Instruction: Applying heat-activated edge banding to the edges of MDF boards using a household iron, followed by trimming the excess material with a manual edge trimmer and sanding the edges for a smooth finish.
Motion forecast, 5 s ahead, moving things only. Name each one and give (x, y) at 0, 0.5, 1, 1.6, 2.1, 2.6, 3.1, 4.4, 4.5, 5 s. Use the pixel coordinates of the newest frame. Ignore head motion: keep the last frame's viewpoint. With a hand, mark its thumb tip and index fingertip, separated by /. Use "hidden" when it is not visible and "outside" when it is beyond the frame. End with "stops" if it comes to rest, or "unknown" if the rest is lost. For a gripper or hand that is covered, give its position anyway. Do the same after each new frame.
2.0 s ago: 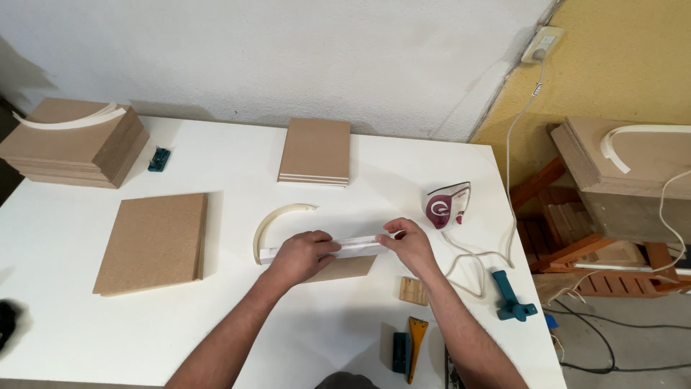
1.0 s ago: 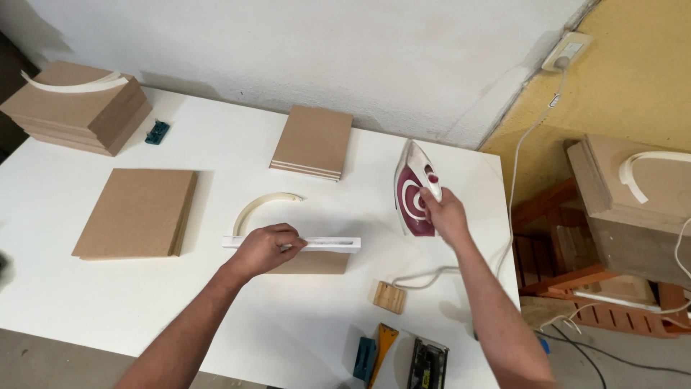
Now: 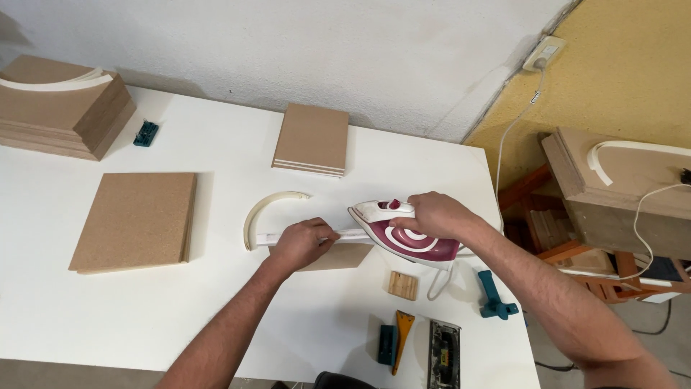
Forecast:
purple and white iron: (406, 231) (396, 232) (399, 233) (391, 233) (376, 234) (352, 239) (316, 246) (285, 246) (286, 245) (308, 242)
MDF board with white edge banding: (333, 255) (331, 257) (321, 256) (319, 258) (318, 257) (315, 259) (311, 262) stops
white protective paper strip: (335, 236) (337, 237) (323, 239) (322, 239) (319, 237) (308, 238) (278, 237) (261, 246) (262, 246) (269, 238)
left hand: (330, 244)/(334, 243) (328, 245)/(335, 244) (276, 253)/(278, 223) (279, 253)/(274, 244) (279, 252)/(274, 243) (277, 253)/(272, 244) (279, 252)/(274, 243) (283, 245)/(281, 232) stops
right hand: (391, 225)/(415, 220) (383, 228)/(406, 220) (383, 229)/(407, 221) (375, 228)/(401, 219) (363, 230)/(389, 220) (338, 233)/(364, 221) (301, 238)/(331, 222) (269, 238)/(298, 220) (271, 237)/(299, 219) (293, 232)/(319, 215)

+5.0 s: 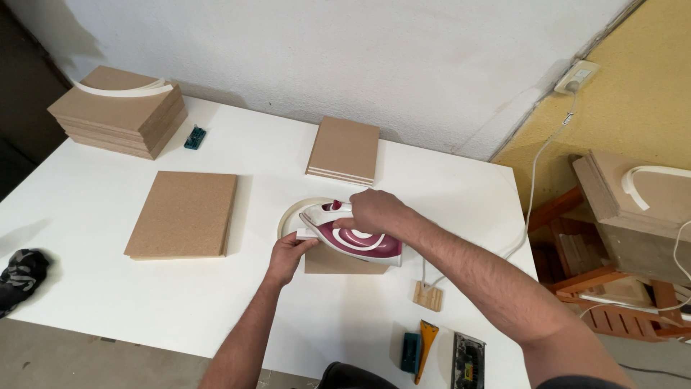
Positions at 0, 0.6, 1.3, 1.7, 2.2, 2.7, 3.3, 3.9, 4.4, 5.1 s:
purple and white iron: (352, 232) (414, 232) (428, 233) (428, 233) (427, 234) (427, 233) (387, 233) (339, 231) (327, 232) (326, 232)
white protective paper strip: (307, 233) (349, 236) (354, 237) (354, 237) (354, 237) (353, 237) (327, 236) (300, 239) hidden hidden
right hand: (334, 225)/(358, 213) (396, 226)/(418, 216) (409, 228)/(431, 220) (408, 227)/(432, 219) (409, 228)/(432, 219) (407, 226)/(430, 218) (368, 228)/(390, 218) (317, 227)/(341, 213) (305, 230)/(328, 213) (304, 229)/(327, 212)

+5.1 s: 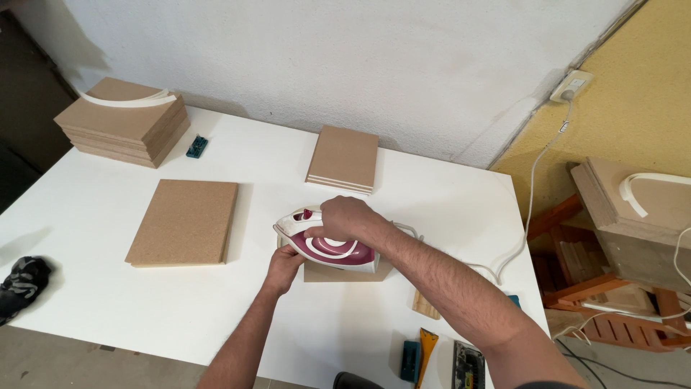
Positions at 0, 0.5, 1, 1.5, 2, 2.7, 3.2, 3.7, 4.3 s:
purple and white iron: (325, 239) (344, 240) (406, 240) (475, 215) (485, 213) (480, 225) stops
MDF board with white edge banding: (342, 276) (346, 273) (349, 265) (355, 261) (352, 260) (354, 263) (354, 260) stops
white protective paper strip: hidden (305, 245) (351, 243) (377, 239) (378, 239) (378, 241) (441, 242) stops
left hand: (316, 250)/(317, 244) (317, 252)/(316, 242) (318, 253)/(316, 243) (317, 253)/(315, 242) (311, 255)/(310, 251) (317, 257)/(308, 243) (331, 262)/(321, 250) (333, 264)/(326, 254) (335, 258)/(327, 247)
right hand: (304, 236)/(327, 219) (322, 236)/(345, 220) (386, 235)/(408, 223) (468, 212)/(482, 219) (485, 219)/(486, 229) (433, 262)/(432, 260) (450, 252)/(454, 256) (429, 286)/(431, 288) (427, 315)/(430, 284)

